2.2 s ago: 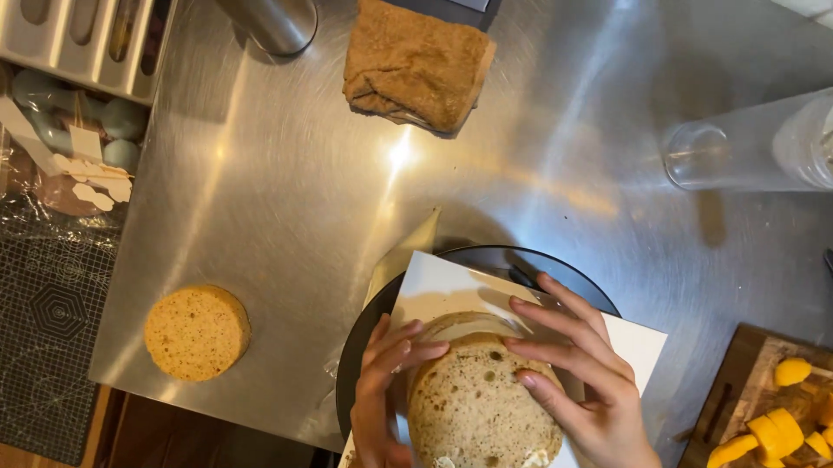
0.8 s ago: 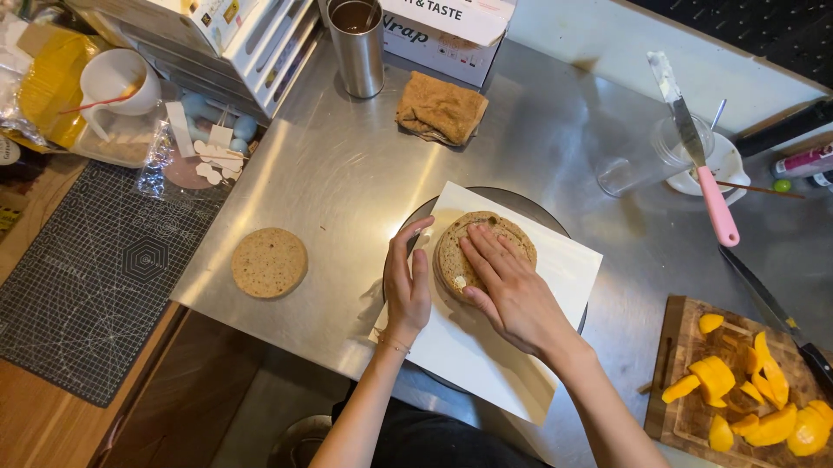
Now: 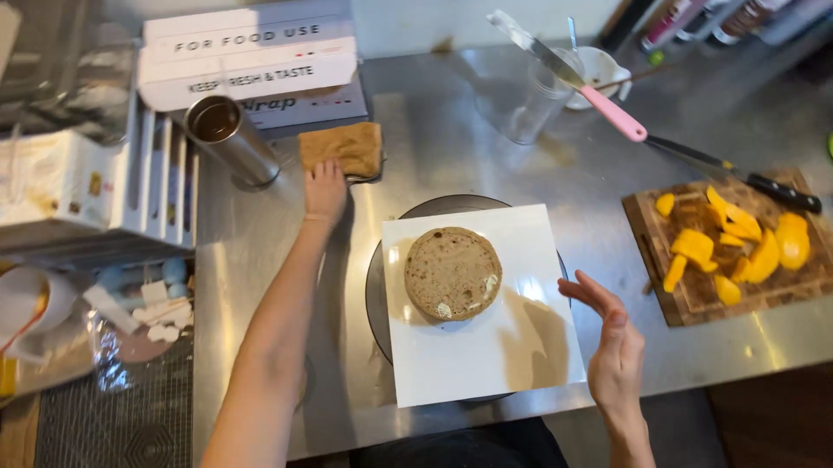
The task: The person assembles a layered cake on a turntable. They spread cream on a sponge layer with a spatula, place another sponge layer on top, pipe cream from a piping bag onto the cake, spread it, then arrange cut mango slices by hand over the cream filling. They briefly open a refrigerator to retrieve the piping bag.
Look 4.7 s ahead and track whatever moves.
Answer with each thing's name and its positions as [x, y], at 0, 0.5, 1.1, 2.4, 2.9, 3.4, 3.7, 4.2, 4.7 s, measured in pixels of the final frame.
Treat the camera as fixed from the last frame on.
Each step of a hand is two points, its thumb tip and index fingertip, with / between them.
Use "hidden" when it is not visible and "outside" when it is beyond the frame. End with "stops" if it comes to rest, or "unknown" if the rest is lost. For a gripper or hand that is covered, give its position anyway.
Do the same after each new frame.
stainless steel fridge door: hidden hidden hidden [715, 362] [716, 347] outside outside outside outside
stainless steel fridge door: hidden hidden hidden [466, 359] [466, 359] [466, 359] [465, 379] [462, 449] outside
left hand: [338, 178]/[334, 155] [357, 190]/[333, 163] outside/[370, 428] outside outside [660, 375]/[646, 356] [588, 382]/[559, 380] outside outside
right hand: [618, 310]/[580, 277] [596, 313]/[582, 287] [740, 222]/[730, 201] [613, 368]/[634, 361] [658, 415]/[650, 407] outside outside outside outside

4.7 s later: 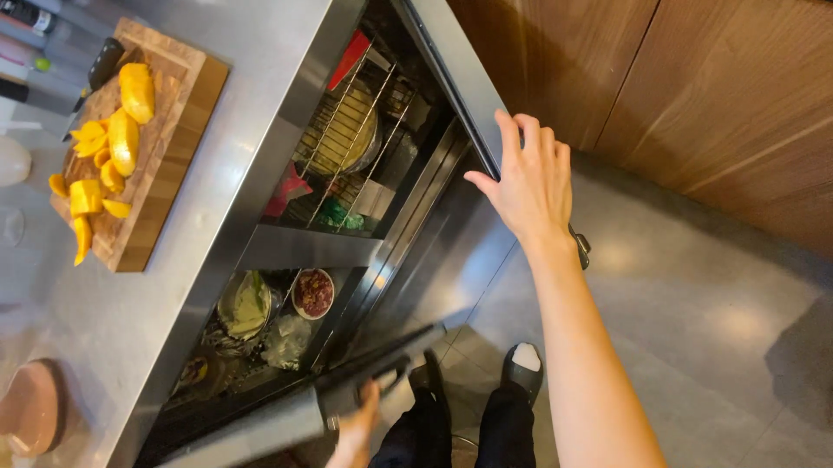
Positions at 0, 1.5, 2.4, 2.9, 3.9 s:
piping bag of cream: hidden hidden [258, 386] [355, 379] hidden
stainless steel fridge door: [475, 117] hidden [358, 223] [332, 250] [434, 105]
stainless steel fridge door: [293, 416] [309, 342] stops
left hand: [364, 391]/[364, 391] [354, 180]/[347, 184] [210, 375]/[234, 339] [341, 382]/[356, 345] [387, 200]/[366, 191]

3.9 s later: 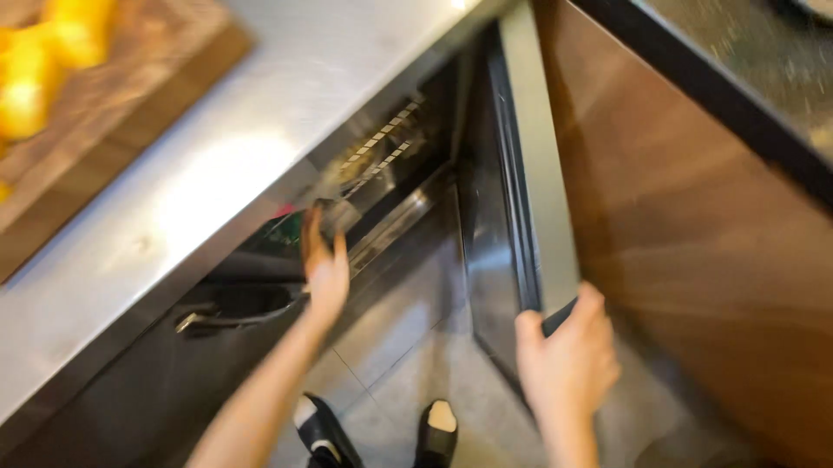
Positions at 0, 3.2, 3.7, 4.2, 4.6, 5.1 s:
stainless steel fridge door: [527, 195] outside outside outside hidden hidden
stainless steel fridge door: [156, 383] hidden [159, 464] [163, 422] outside hidden
right hand: [533, 311]/[584, 289] [120, 432]/[134, 411] outside/[124, 457] [252, 413]/[229, 372] outside unknown

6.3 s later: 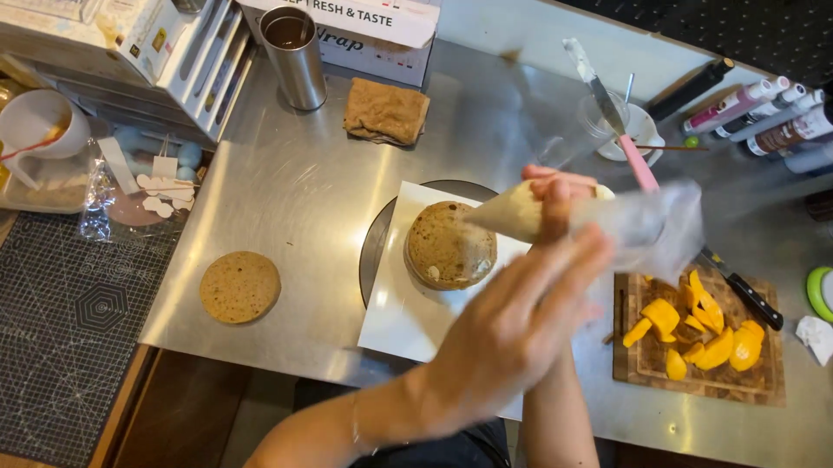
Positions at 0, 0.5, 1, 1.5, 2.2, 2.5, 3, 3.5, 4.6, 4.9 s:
round sponge layer cake: [450, 244] [450, 244] [450, 244] [450, 244] [450, 244] [450, 244] [450, 244] [450, 244] [450, 244] [447, 290]
white square cake board: [442, 292] [442, 292] [442, 292] [442, 292] [442, 292] [457, 277] [459, 274] [471, 285] stops
piping bag of cream: [566, 212] [476, 182] [472, 179] [502, 148] [539, 162] [550, 203] outside [785, 262] [583, 309] [583, 309]
pink-handled icing spatula: [614, 120] [614, 120] [614, 120] [614, 120] [614, 120] [614, 120] [614, 120] [614, 120] [648, 270] [519, 360]
left hand: [600, 313]/[600, 244] [379, 290]/[369, 239] [407, 264]/[399, 216] [407, 262]/[398, 216] [410, 263]/[401, 220] [450, 297]/[402, 218] [404, 278]/[382, 229] [370, 249]/[364, 222] [358, 283]/[335, 254] [374, 329]/[378, 314]
right hand: [547, 180]/[546, 176] [487, 165]/[486, 174] [506, 196]/[490, 210] [538, 160]/[524, 175] [560, 167]/[551, 177] [565, 207]/[555, 223] outside/[812, 333] [759, 264]/[742, 226] [618, 324]/[620, 287] [539, 404]/[535, 360]

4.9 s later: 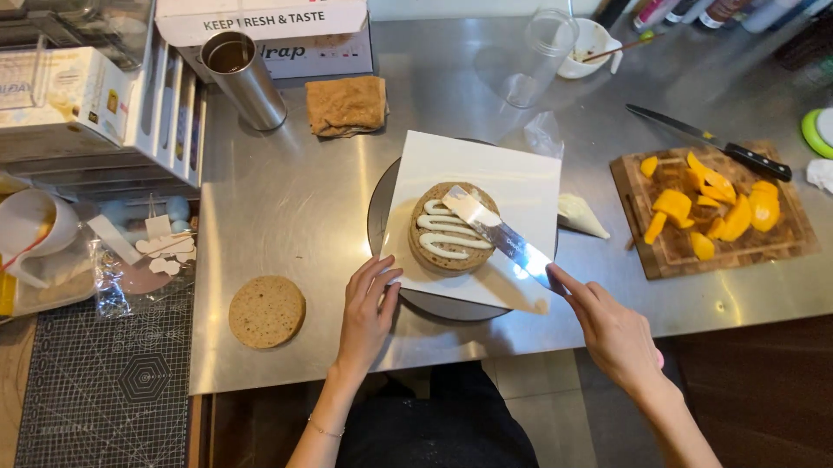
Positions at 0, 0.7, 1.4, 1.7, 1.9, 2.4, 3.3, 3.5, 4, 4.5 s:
round sponge layer cake: [454, 226] [451, 212] [445, 185] [450, 177] [456, 171] [478, 181] [479, 216] [473, 221] [440, 218] [441, 219]
white square cake board: [471, 221] [473, 212] [464, 224] [461, 228] [458, 226] [448, 222] [457, 209] stops
dark round cake turntable: [462, 230] [459, 219] [456, 220] [458, 221] [458, 215] [459, 219] [460, 221] [461, 221] [450, 222] [446, 224]
pink-handled icing spatula: [540, 266] [528, 256] [547, 189] [533, 191] [550, 195] [573, 173] [597, 196] [555, 205] [592, 214] [555, 234]
left hand: [399, 288]/[398, 273] [393, 270]/[396, 251] [447, 308]/[437, 289] [423, 289]/[409, 266] [400, 266]/[390, 244] [449, 281]/[440, 269] [412, 290]/[412, 282] [447, 298]/[438, 282] [385, 274]/[381, 253] [389, 277]/[382, 254]
right hand: [571, 302]/[555, 263] [550, 280]/[535, 242] [568, 206]/[548, 181] [553, 207]/[528, 182] [575, 212]/[547, 185] [592, 191]/[573, 166] [620, 211]/[596, 189] [575, 215]/[552, 197] [607, 216]/[579, 202] [575, 254]/[557, 228]

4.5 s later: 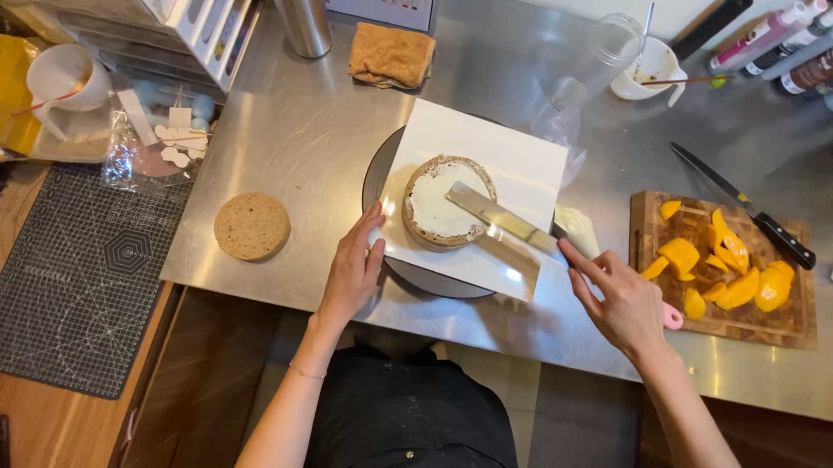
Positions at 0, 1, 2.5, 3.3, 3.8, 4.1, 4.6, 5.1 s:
round sponge layer cake: [449, 200] [491, 215] [471, 171] [454, 159] stops
white square cake board: [471, 198] [456, 200] [461, 222] [467, 219] stops
piping bag of cream: [570, 218] [570, 218] [570, 218] [570, 218] [572, 217] [700, 180] [540, 150] [463, 86]
pink-handled icing spatula: [557, 247] [537, 335] [654, 270] [625, 281] [620, 273] stops
left hand: [381, 240]/[382, 217] [403, 285]/[396, 241] [497, 318]/[495, 287] [296, 252]/[294, 231] [326, 222]/[327, 203] [423, 207]/[440, 193] outside/[654, 55] [589, 314]/[605, 248]
right hand: [571, 274]/[561, 243] [559, 359]/[562, 325] [618, 278]/[639, 275] [613, 302]/[660, 299] [568, 244]/[583, 216] [676, 192]/[669, 198] [559, 166]/[515, 200] [605, 194]/[582, 198]

